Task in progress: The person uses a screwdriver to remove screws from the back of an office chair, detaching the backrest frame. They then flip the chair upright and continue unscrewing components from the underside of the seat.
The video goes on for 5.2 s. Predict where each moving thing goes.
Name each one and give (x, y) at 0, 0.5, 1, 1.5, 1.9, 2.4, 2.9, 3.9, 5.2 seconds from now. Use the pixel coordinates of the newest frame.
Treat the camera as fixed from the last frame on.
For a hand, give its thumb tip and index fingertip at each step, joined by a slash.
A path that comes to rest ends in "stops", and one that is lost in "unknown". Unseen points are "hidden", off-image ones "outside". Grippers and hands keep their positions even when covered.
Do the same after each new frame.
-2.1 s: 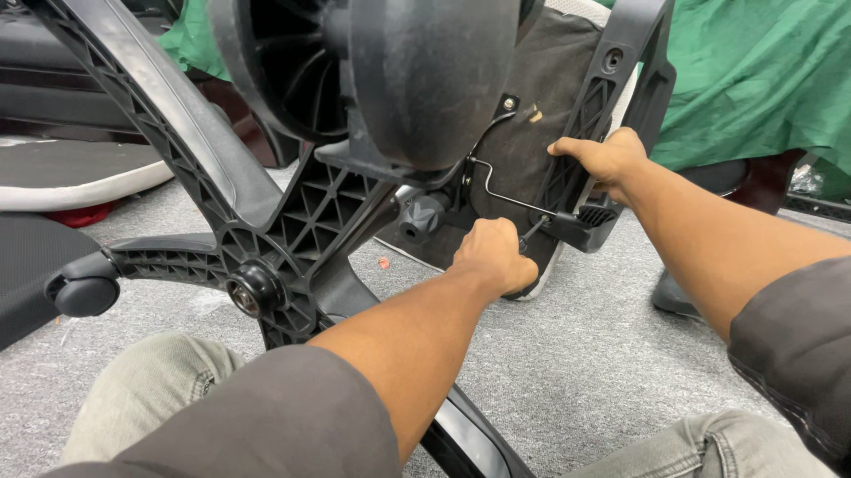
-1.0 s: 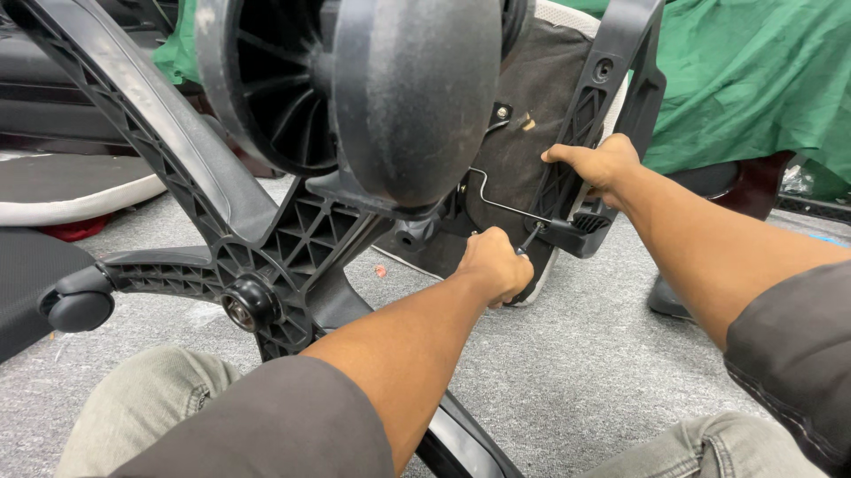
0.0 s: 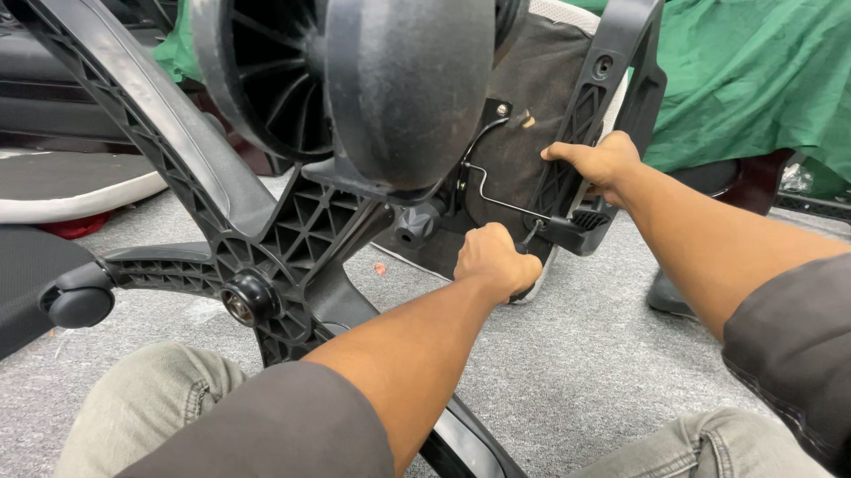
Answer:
left hand: (526, 268)/(510, 269) (531, 275)/(515, 265) (529, 274)/(515, 269) (529, 273)/(514, 267) (529, 273)/(516, 270) (532, 273)/(515, 267) (530, 272)/(520, 278) (537, 275)/(518, 271) (527, 270)/(527, 285)

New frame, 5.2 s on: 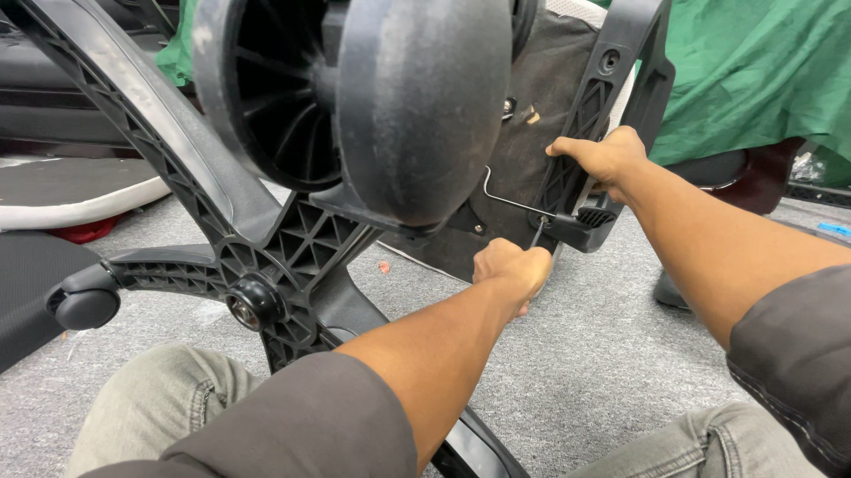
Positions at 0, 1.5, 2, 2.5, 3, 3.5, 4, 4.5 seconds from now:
left hand: (533, 266)/(534, 282) (543, 262)/(531, 272) (530, 263)/(518, 261) (534, 257)/(537, 277) (535, 271)/(522, 275) (535, 265)/(522, 272) (539, 268)/(525, 274) (546, 271)/(522, 265)
right hand: (555, 151)/(581, 159) (557, 148)/(584, 156) (556, 147)/(572, 135) (558, 147)/(570, 142) stops

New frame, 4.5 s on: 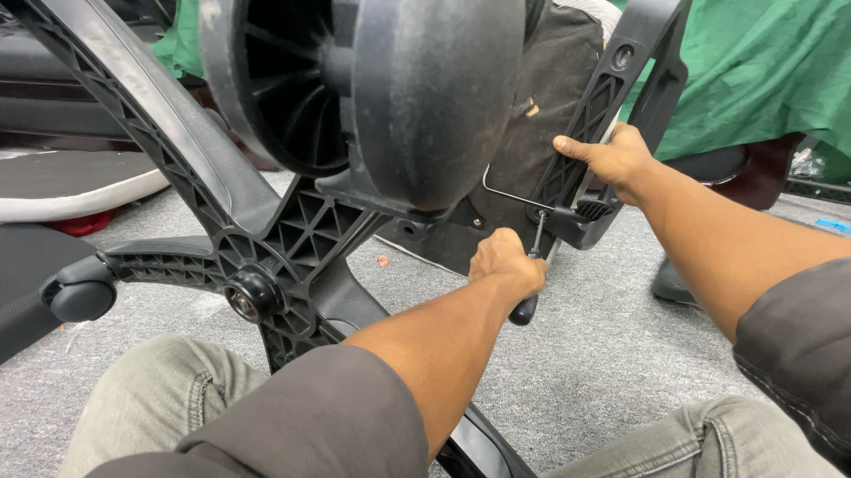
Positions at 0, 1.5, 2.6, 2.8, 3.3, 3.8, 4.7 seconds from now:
left hand: (545, 267)/(520, 261) (533, 264)/(523, 262) (531, 266)/(514, 260) (532, 268)/(517, 263) (522, 262)/(522, 270) (540, 257)/(525, 264) (535, 255)/(528, 275)

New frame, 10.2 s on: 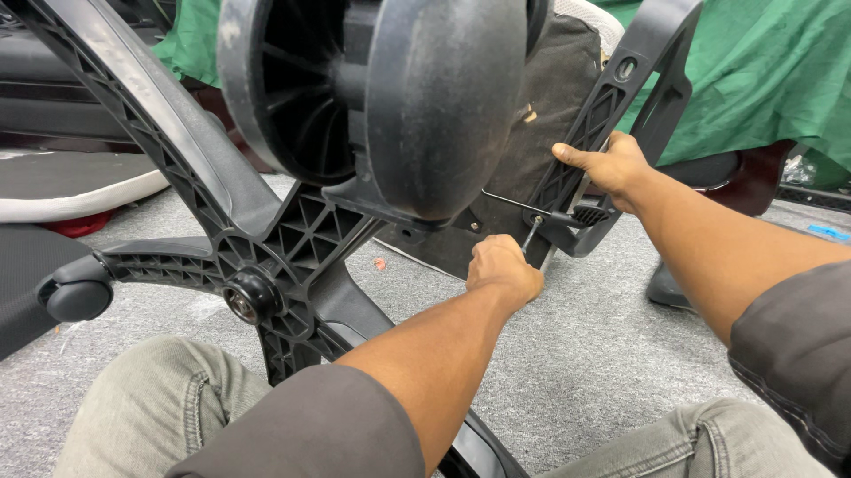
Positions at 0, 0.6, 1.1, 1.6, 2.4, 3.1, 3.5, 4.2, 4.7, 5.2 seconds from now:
black plastic loop armrest frame: (622, 123) (623, 124) (623, 125) (623, 125) (623, 125) (624, 125) (625, 126) (626, 129) (627, 130) (635, 139)
left hand: (535, 277)/(516, 268) (534, 261)/(527, 273) (536, 276)/(517, 268) (534, 256)/(518, 259) (524, 275)/(512, 268) stops

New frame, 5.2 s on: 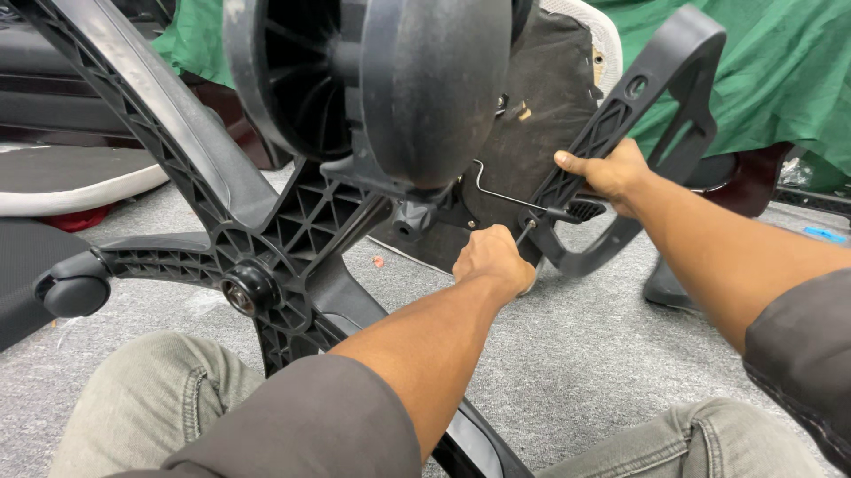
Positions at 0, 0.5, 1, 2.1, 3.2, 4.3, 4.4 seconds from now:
black plastic loop armrest frame: (633, 138) (664, 166) (666, 168) (667, 166) (645, 157) (638, 158) (638, 158)
right hand: (561, 158)/(571, 154) (584, 160)/(588, 158) (583, 165)/(597, 165) (586, 163)/(596, 158) (571, 174)/(576, 166) (574, 176)/(592, 172) (573, 175)/(589, 170)

